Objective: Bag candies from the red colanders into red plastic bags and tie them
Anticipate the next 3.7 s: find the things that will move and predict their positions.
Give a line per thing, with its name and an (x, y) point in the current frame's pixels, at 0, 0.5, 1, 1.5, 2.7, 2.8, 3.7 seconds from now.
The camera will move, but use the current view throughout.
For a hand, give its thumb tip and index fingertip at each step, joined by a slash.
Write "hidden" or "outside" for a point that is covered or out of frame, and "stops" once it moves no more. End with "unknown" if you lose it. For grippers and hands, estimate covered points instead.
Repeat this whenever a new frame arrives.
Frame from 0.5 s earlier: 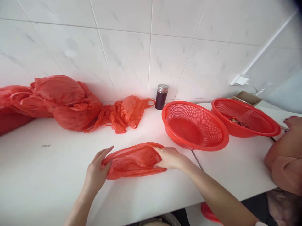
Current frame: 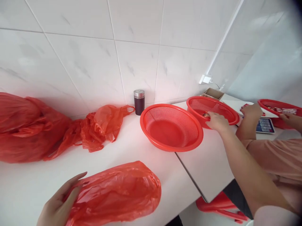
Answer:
red plastic bag: (118, 193) (169, 179) (190, 183) hidden (127, 195) (124, 197) (119, 204)
red plastic colander: (212, 112) (214, 96) (185, 113) (163, 140) (160, 135) stops
red snack packet with yellow picture: (204, 116) (204, 116) (204, 116) (204, 116) (135, 148) (108, 203) hidden
red and white snack packet: hidden (216, 101) (216, 101) (216, 101) (148, 165) (123, 205) (110, 195)
left hand: (83, 182)/(85, 174) (150, 154)/(150, 146) (162, 155)/(162, 154) unknown
right hand: (206, 119)/(207, 112) (208, 112)/(206, 109) (217, 144)/(201, 143) (175, 172)/(167, 170) (135, 164)/(123, 141) (127, 209)/(107, 185) (116, 193)/(106, 180)

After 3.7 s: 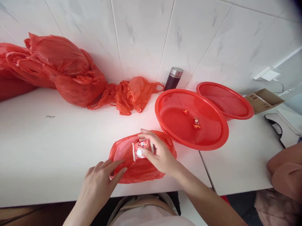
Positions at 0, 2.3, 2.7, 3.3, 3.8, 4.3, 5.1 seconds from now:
red plastic bag: (139, 159) (140, 152) (136, 155) (134, 158) (144, 160) (146, 158) (138, 146)
red plastic colander: (192, 119) (192, 119) (192, 119) (192, 119) (195, 117) (226, 102) (226, 102)
red and white snack packet: (143, 149) (137, 146) stops
small red and orange wrapped candies: (196, 123) (196, 126) (146, 152) stops
left hand: (124, 167)/(124, 162) (125, 163)/(112, 143) (117, 161)/(116, 163) (101, 165)/(99, 179) (99, 158)/(106, 147) (108, 154)/(112, 149) (101, 132)/(105, 117)
right hand: (144, 151)/(138, 137) (199, 135)/(196, 130) (154, 155)/(150, 153) (164, 160)/(156, 156) (187, 138)/(181, 133) (184, 134)/(178, 131) (167, 140)/(171, 139)

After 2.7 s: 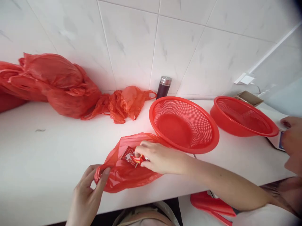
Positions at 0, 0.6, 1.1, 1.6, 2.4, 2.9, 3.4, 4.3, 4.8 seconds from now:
red plastic bag: (130, 164) (127, 168) (137, 169) (140, 166) (131, 154) (109, 128) (112, 139) (111, 149) (105, 130)
red plastic colander: (184, 124) (184, 124) (183, 121) (197, 108) stops
left hand: (109, 173)/(108, 176) (92, 178)/(90, 194) (89, 171)/(98, 159) (99, 166)/(104, 161) (90, 143)/(95, 128) unknown
right hand: (147, 163)/(142, 161) (157, 167)/(150, 163) (178, 142)/(172, 138) (175, 139)/(169, 136) (160, 146)/(164, 144) (177, 117)/(171, 114) (186, 95)/(176, 97) (119, 107)/(114, 95) (116, 117)/(122, 117)

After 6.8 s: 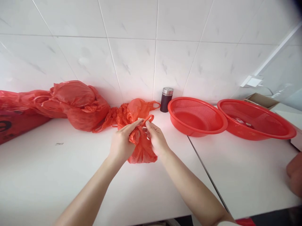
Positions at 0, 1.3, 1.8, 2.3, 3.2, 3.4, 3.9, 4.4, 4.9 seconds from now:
red plastic bag: (142, 146) (137, 155) (137, 150) (139, 148) (137, 153) (138, 154) (135, 153) (137, 152) (134, 151)
left hand: (131, 137)/(141, 121) (130, 146)/(134, 144) (121, 149)/(127, 146) unknown
right hand: (146, 122)/(139, 123) (145, 139)/(142, 135) (150, 134)/(147, 134) (151, 134)/(150, 137) (145, 145)/(143, 140) (145, 145)/(143, 141) (144, 144)/(145, 138) (144, 147)/(145, 137) (158, 130)/(159, 140)

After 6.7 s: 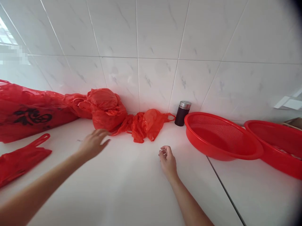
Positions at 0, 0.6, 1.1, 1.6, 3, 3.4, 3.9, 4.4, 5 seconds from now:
red plastic bag: (154, 122) (159, 114) (160, 129) (157, 154) (159, 176) (169, 205) (166, 199) (175, 202) (167, 205)
red plastic colander: (277, 146) (277, 146) (277, 146) (277, 146) (277, 146) (277, 146) outside (230, 106) (196, 139)
left hand: (110, 140)/(111, 136) (153, 115)/(151, 114) (143, 125)/(147, 125) (137, 140)/(144, 140) (126, 159)/(132, 156) (134, 176)/(145, 171) (137, 169)/(141, 168) (144, 176)/(151, 170) (132, 178)/(140, 172)
right hand: (161, 151)/(161, 151) (163, 152)/(161, 151) (178, 148)/(177, 139) (164, 152)/(161, 153) (180, 191)/(166, 180) (248, 151)/(223, 136) (289, 148)/(291, 148) (251, 136)/(241, 130) (209, 168)/(197, 164)

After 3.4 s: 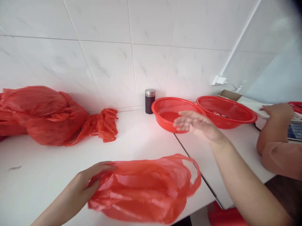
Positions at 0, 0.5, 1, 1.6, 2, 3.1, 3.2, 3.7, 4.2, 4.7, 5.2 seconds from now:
red plastic bag: (144, 188) (143, 183) (152, 181) (143, 189) (149, 183) (145, 189) (142, 194) (143, 191) (148, 193) (139, 183) (139, 182)
red plastic colander: (226, 112) (227, 109) (177, 87) (159, 122) (178, 126) stops
pink-red snack packet with small red candy: hidden hidden (177, 89) (177, 89) (177, 89) (128, 159) (129, 166) (145, 183) stops
small dark red wrapped candies: hidden hidden (158, 136) (158, 136) (158, 136) (158, 136) (158, 136) (158, 136) (158, 136) (166, 135) (162, 124)
left hand: (102, 180)/(115, 169) (105, 171)/(112, 168) (116, 174)/(124, 166) (102, 182)/(112, 173) (117, 171)/(122, 157) (116, 174)/(118, 152) (116, 180)/(118, 154) (114, 190)/(119, 157) (116, 193)/(121, 157) (115, 182)/(112, 150) (113, 177)/(115, 151)
right hand: (190, 120)/(176, 114) (219, 111)/(219, 111) (192, 108)/(187, 105) (171, 143)/(162, 143) (158, 140)/(156, 128) (140, 159)/(127, 151) (140, 170)/(127, 165) (154, 168)/(143, 159) unknown

